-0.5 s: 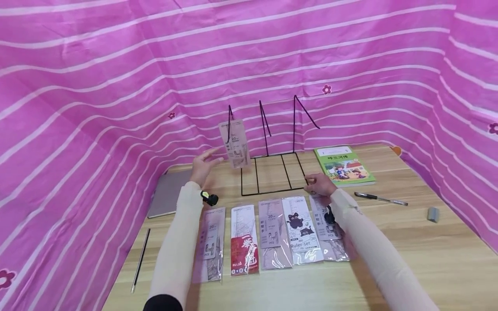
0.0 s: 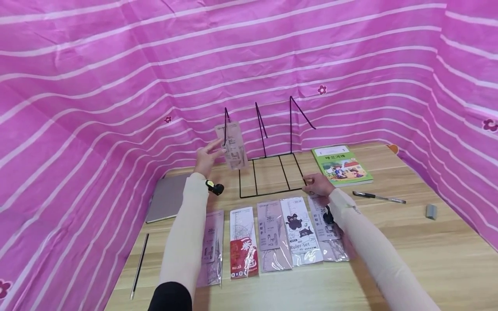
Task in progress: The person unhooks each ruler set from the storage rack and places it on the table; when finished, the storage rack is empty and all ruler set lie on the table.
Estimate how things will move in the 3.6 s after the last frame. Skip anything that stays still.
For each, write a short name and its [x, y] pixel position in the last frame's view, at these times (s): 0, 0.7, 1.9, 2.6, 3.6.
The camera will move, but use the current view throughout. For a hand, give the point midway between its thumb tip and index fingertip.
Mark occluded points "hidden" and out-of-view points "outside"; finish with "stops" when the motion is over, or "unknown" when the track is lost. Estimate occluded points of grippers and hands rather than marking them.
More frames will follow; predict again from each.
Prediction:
pink ruler set in clear packet: [232, 147] [232, 153] [229, 172] [227, 185] [175, 255]
left hand: [221, 144] [222, 141] [219, 158] [215, 171] [171, 232]

